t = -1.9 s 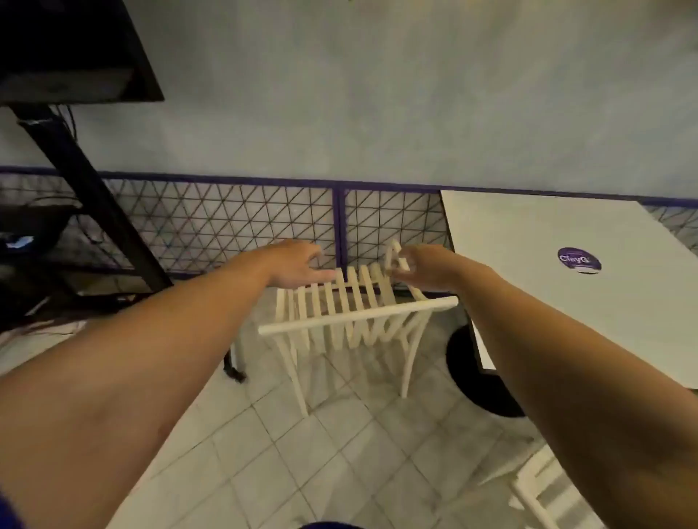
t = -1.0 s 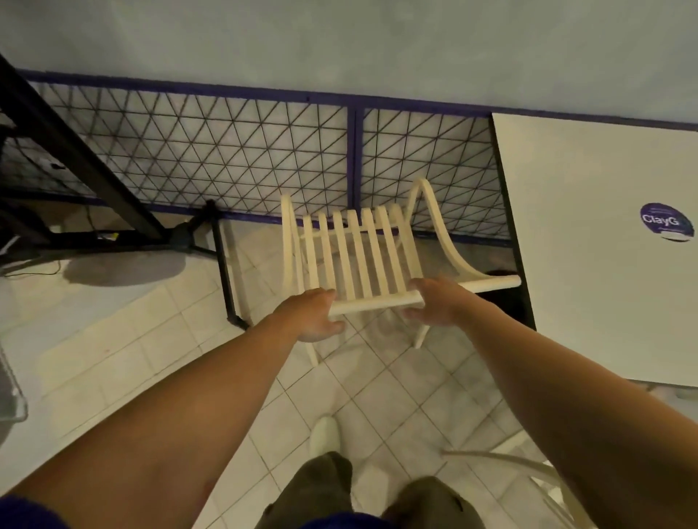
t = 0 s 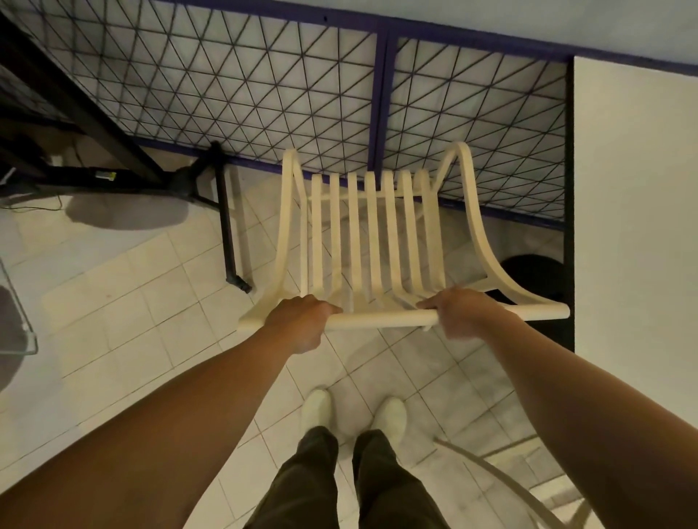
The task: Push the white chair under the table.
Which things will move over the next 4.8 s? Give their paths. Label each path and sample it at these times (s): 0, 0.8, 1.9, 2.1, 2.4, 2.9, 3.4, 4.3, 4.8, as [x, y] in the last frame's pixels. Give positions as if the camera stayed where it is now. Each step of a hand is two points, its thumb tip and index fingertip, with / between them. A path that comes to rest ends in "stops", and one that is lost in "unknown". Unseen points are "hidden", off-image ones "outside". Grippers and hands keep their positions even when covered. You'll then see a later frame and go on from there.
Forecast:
white slatted armchair: [376, 256] [360, 252] [367, 252] [368, 255] [363, 247] [357, 242] [350, 239] [358, 245] [349, 231]
left hand: [312, 326]/[344, 303] [262, 288]/[304, 289] [278, 282]/[300, 267] [269, 278]/[303, 269] [264, 270]/[309, 270] [260, 244]/[304, 255] [258, 218]/[298, 241] stops
right hand: [447, 324]/[414, 303] [389, 334]/[374, 310] [384, 348]/[366, 308] [393, 352]/[376, 309] [391, 350]/[375, 306] [367, 346]/[358, 303] [335, 343]/[335, 300] [328, 338]/[334, 296] [324, 337]/[331, 292]

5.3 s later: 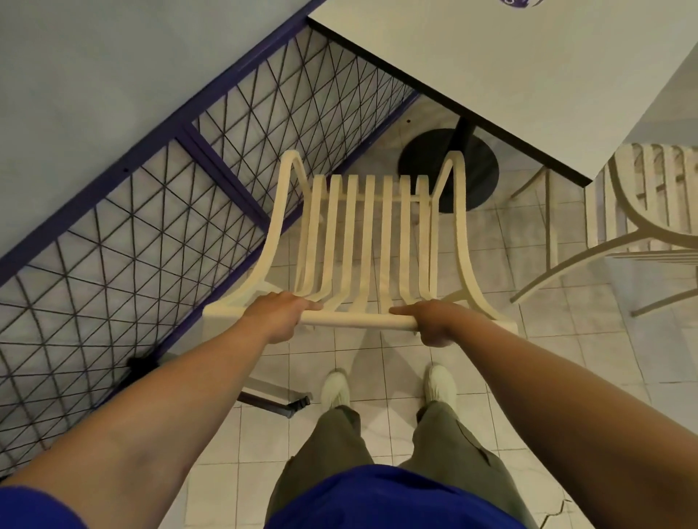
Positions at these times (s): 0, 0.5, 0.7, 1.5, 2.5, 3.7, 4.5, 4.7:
white slatted armchair: [365, 256] [361, 254] [360, 257] [360, 256] [330, 244] [312, 247] [312, 243] [314, 239]
left hand: [286, 318]/[323, 299] [270, 301]/[308, 293] [269, 304]/[306, 294] [264, 302]/[307, 292] [213, 257]/[255, 259] [188, 256]/[230, 259] [185, 246]/[227, 251] [194, 243]/[234, 247]
right hand: [427, 335]/[388, 313] [398, 344]/[369, 310] [396, 345]/[368, 315] [398, 347]/[364, 310] [314, 335]/[303, 292] [268, 336]/[268, 293] [264, 330]/[267, 287] [274, 326]/[274, 283]

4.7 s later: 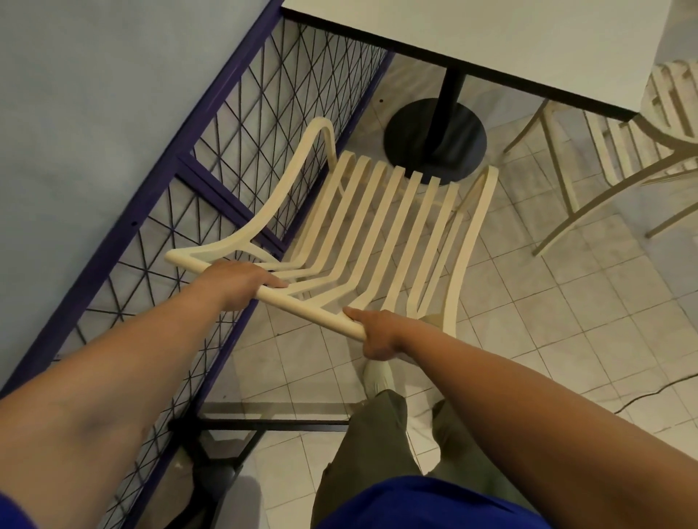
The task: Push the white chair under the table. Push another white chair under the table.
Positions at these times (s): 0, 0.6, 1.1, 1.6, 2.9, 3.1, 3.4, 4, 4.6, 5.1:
white slatted armchair: [360, 245] [363, 245] [600, 165] stops
white slatted armchair: [649, 131] [649, 131] [649, 131] [649, 131] [649, 131] [649, 131] [649, 131] [649, 131] [654, 147] [653, 145]
left hand: [248, 285]/[289, 277] [278, 319]/[292, 289] [360, 326]/[355, 297] [547, 365]/[526, 331] outside outside outside outside outside outside
right hand: [367, 350]/[346, 303] [345, 351]/[345, 306] [402, 328]/[405, 307] [583, 367]/[574, 344] outside outside outside outside outside outside

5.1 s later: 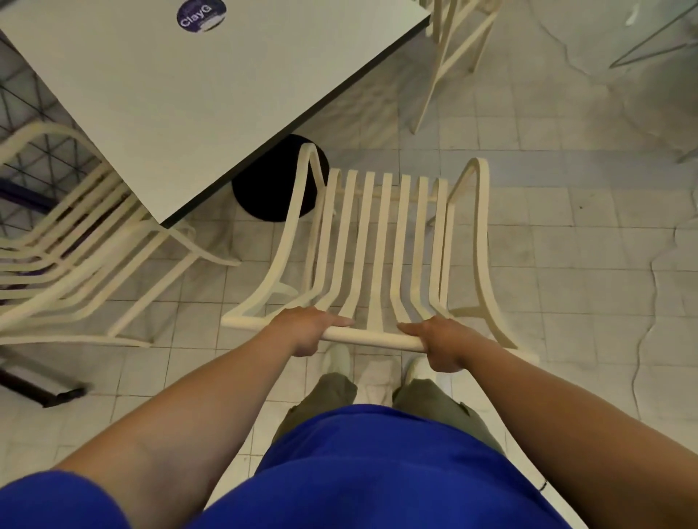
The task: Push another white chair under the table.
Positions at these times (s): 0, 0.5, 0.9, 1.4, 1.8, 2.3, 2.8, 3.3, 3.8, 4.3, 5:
white slatted armchair: [380, 256] [376, 254] [376, 258] [376, 256] [375, 258] [379, 260] [382, 257] [384, 260] [383, 263] [388, 259] [401, 248]
left hand: [310, 332]/[354, 315] [337, 350]/[376, 321] [348, 357]/[379, 325] [345, 355]/[379, 325] [343, 357]/[378, 324] [358, 365]/[389, 328] [391, 363]/[413, 322] [420, 369]/[435, 321] [421, 367]/[434, 323] [426, 365]/[438, 317] [468, 338]/[471, 291]
right hand: [433, 353]/[398, 320] [458, 340]/[419, 318] [466, 340]/[425, 318] [467, 337]/[425, 317] [476, 338]/[432, 315] [489, 334]/[442, 314] [509, 309]/[461, 298] [528, 296]/[479, 291] [535, 297]/[483, 289] [537, 286]/[485, 284] [562, 246]/[511, 250]

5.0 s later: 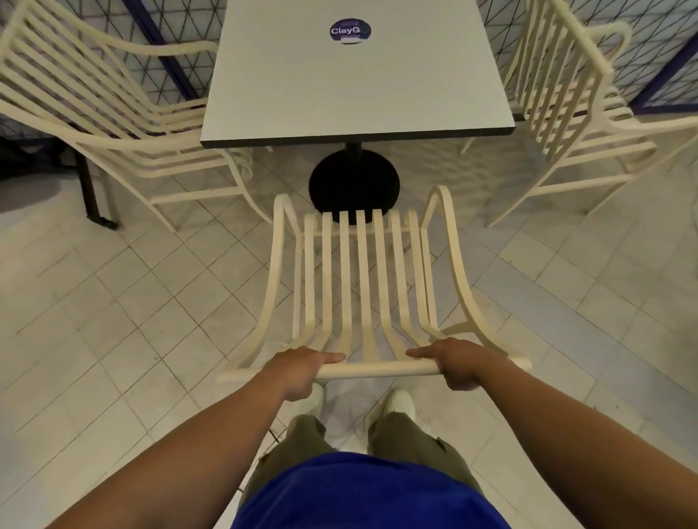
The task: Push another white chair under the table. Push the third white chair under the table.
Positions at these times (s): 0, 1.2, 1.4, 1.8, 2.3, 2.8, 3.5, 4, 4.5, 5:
white slatted armchair: [365, 292] [363, 293] [364, 292] [365, 293] [365, 273] stops
left hand: [304, 377]/[344, 348] [273, 382]/[319, 352] [274, 384]/[323, 353] [282, 391]/[320, 355] [361, 368]/[355, 342] [381, 345]/[373, 330] [629, 441]/[588, 407] outside/[672, 413] outside/[677, 267] [687, 151]/[655, 160]
right hand: [448, 377]/[408, 346] [451, 381]/[407, 349] [456, 382]/[411, 351] [455, 384]/[417, 352] [381, 354]/[388, 333] [396, 351]/[408, 333] [650, 464]/[642, 435] outside outside outside

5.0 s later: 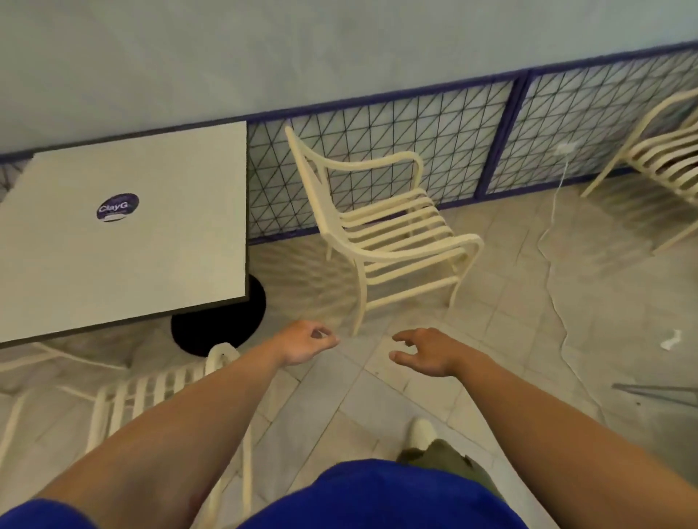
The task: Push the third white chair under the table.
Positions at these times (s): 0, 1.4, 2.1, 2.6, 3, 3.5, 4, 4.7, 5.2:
left hand: [339, 339]/[332, 339] [319, 176]/[314, 177] [314, 188]/[313, 179] [323, 199]/[319, 193] [336, 208]/[322, 206] [350, 211]/[337, 211] [323, 208]/[328, 200] [311, 201]/[336, 207] [319, 209]/[343, 214]
right hand: [388, 353]/[395, 336] [311, 224]/[325, 206] [319, 238]/[322, 209] [341, 246]/[340, 217] [372, 253]/[362, 224] [397, 252]/[380, 227] [370, 242]/[373, 233] [376, 250]/[373, 241] [391, 248]/[386, 241]

